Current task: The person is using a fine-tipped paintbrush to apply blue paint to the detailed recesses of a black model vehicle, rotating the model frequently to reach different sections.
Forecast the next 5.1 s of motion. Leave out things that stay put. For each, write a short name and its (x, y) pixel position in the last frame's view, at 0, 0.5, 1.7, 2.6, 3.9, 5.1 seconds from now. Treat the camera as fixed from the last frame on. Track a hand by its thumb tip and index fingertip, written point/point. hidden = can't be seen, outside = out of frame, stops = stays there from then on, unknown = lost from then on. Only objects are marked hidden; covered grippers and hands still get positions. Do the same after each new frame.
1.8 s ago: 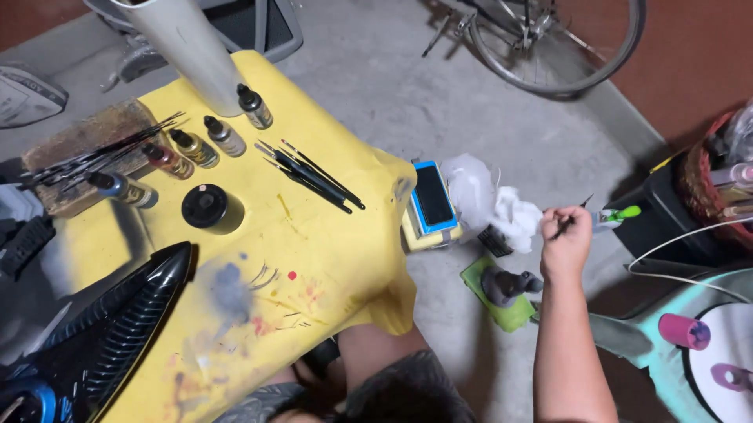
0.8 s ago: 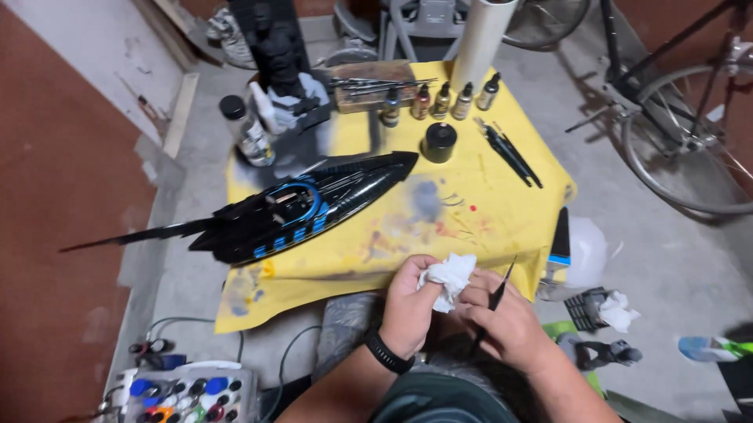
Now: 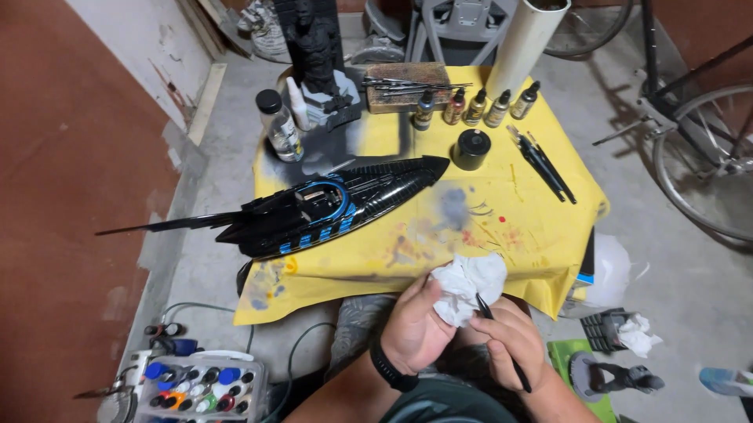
fine-tipped black paintbrush: (500, 341) (502, 342) (540, 325) (590, 307) (574, 183) (444, 158)
crumpled white tissue: (468, 288) (480, 301) (434, 280) (455, 265) (518, 175) (519, 174)
left hand: (439, 280)/(461, 261) (468, 291)/(466, 287) (432, 270)/(441, 256) (461, 253)/(462, 242) (506, 203)/(506, 196) (251, 304)/(254, 296)
right hand: (494, 345)/(472, 321) (494, 350)/(499, 327) (538, 329)/(538, 316) (586, 312)/(584, 298) (538, 199)/(545, 172) (417, 219)/(419, 172)

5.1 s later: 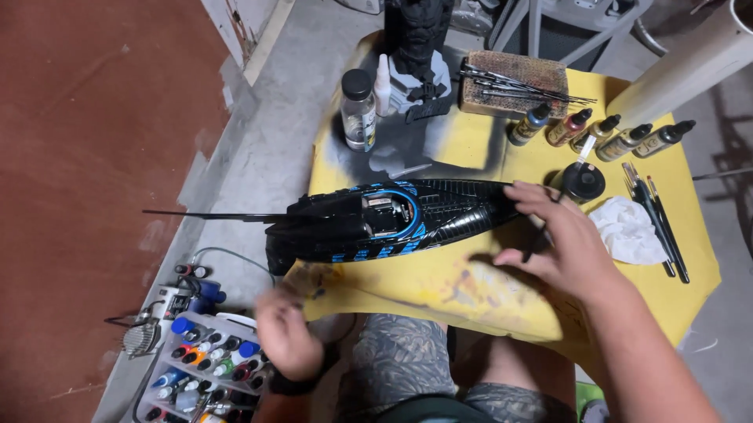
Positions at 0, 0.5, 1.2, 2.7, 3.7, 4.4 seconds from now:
black and blue model vehicle: (400, 220) (388, 221) (391, 251) (430, 263) (455, 230) (460, 230)
fine-tipped black paintbrush: (555, 206) (496, 157) (614, 232) (640, 305) (649, 304) (694, 199)
left hand: (293, 309)/(297, 301) (259, 260)/(287, 231) (189, 322)/(236, 223) (408, 337)/(431, 231) (441, 276)/(455, 243) (443, 279)/(458, 246)
right hand: (499, 266)/(516, 212) (466, 250)/(468, 183) (474, 305)/(521, 246) (667, 336)/(639, 299) (650, 299)/(645, 288) (663, 186)/(648, 189)

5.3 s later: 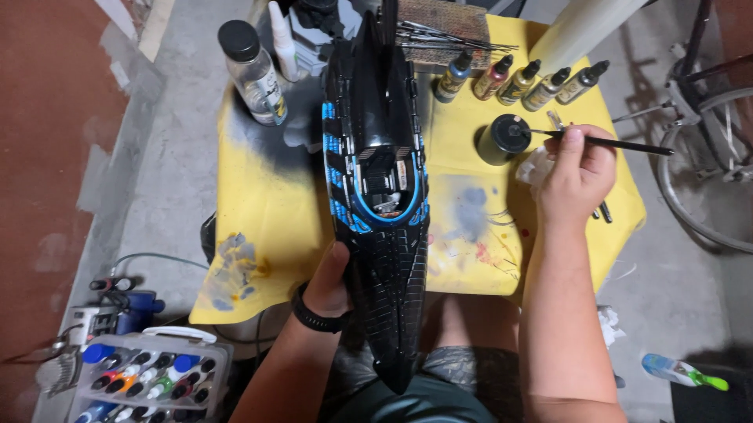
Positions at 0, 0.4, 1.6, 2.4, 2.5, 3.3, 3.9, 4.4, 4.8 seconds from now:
black and blue model vehicle: (381, 202) (381, 200) (379, 221) (374, 214) (375, 214) (369, 216) (370, 213) (376, 211) (378, 211)
fine-tipped black paintbrush: (602, 141) (612, 148) (562, 249) stops
left hand: (344, 245)/(396, 206) (340, 232)/(388, 208) (316, 244)/(407, 219) (318, 235)/(398, 208) (316, 235)/(399, 211) (306, 236)/(400, 217) (311, 234)/(402, 212) (317, 233)/(399, 205) (320, 231)/(403, 208)
right hand: (578, 130)/(569, 132) (605, 139)/(598, 135) (548, 235)/(549, 241) stops

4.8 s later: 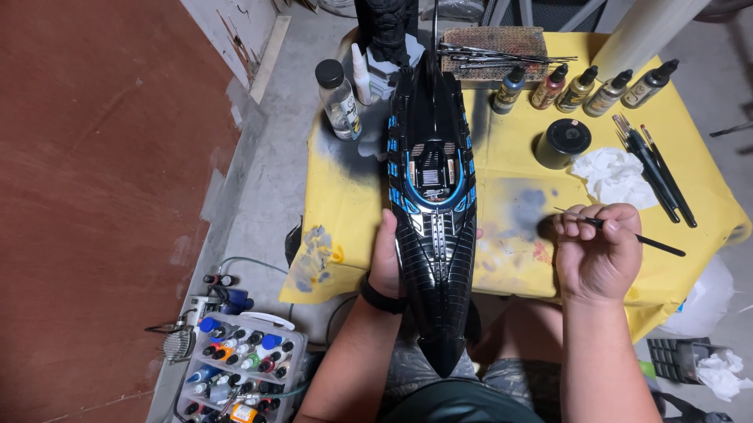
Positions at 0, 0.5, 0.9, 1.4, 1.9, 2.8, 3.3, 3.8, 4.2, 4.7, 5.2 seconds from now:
fine-tipped black paintbrush: (621, 233) (565, 265) (505, 274) (501, 274) (500, 279) (486, 290) (483, 288) stops
left hand: (385, 213)/(457, 197) (397, 211)/(456, 188) (404, 208)/(441, 186) (399, 206)/(436, 185) (402, 210)/(437, 185) (403, 218)/(434, 189) stops
right hand: (602, 225)/(604, 225) (537, 248)/(547, 242) (476, 247)/(488, 244) (472, 244)/(482, 242) (470, 247)/(479, 247) (459, 257)/(467, 257) (457, 256)/(465, 255) stops

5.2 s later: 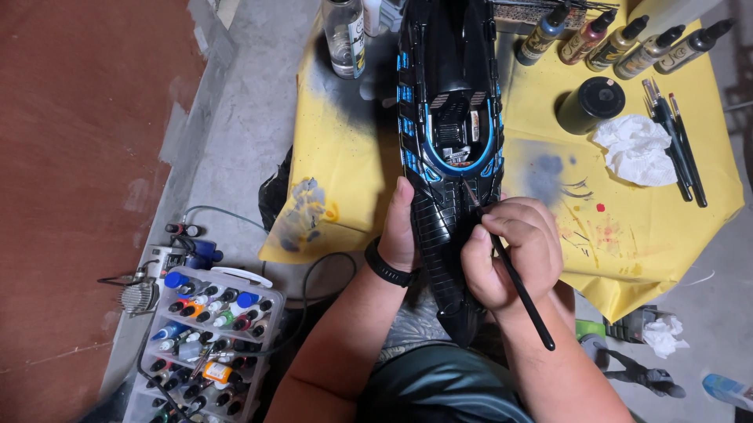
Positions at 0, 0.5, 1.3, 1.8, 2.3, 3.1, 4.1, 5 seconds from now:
black and blue model vehicle: (452, 161) (453, 161) (452, 162) (453, 162) (453, 165) (466, 169) stops
fine-tipped black paintbrush: (507, 262) (510, 265) (510, 265) (514, 270) (547, 273) (567, 245) stops
left hand: (412, 178)/(448, 148) (412, 177)/(450, 147) (411, 174)/(451, 144) (410, 175)/(451, 145) (408, 173)/(452, 147) (416, 171)/(467, 156) (419, 172)/(473, 155) (417, 171)/(460, 153)
right hand: (480, 226)/(486, 223) (482, 226)/(488, 225) (483, 227)/(489, 226) (484, 229)/(490, 228) (514, 239)/(519, 235) (517, 213)/(524, 213) (512, 209)/(516, 210) (513, 214)/(518, 215)

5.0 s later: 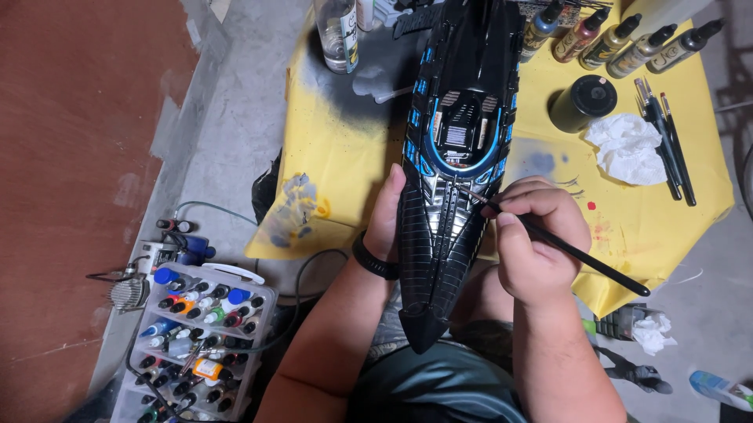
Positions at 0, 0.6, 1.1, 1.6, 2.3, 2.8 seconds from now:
fine-tipped black paintbrush: (551, 239) (550, 239) (553, 238) (552, 240) (566, 240) (580, 242)
left hand: (407, 166)/(451, 148) (405, 169)/(455, 152) (409, 171)/(458, 152) (405, 164)/(451, 147) (407, 166)/(455, 148) (408, 174)/(457, 163)
right hand: (502, 209)/(506, 211) (502, 208)/(507, 210) (502, 210)/(508, 211) (503, 209)/(508, 211) (509, 212)/(514, 212) (542, 231)/(549, 223)

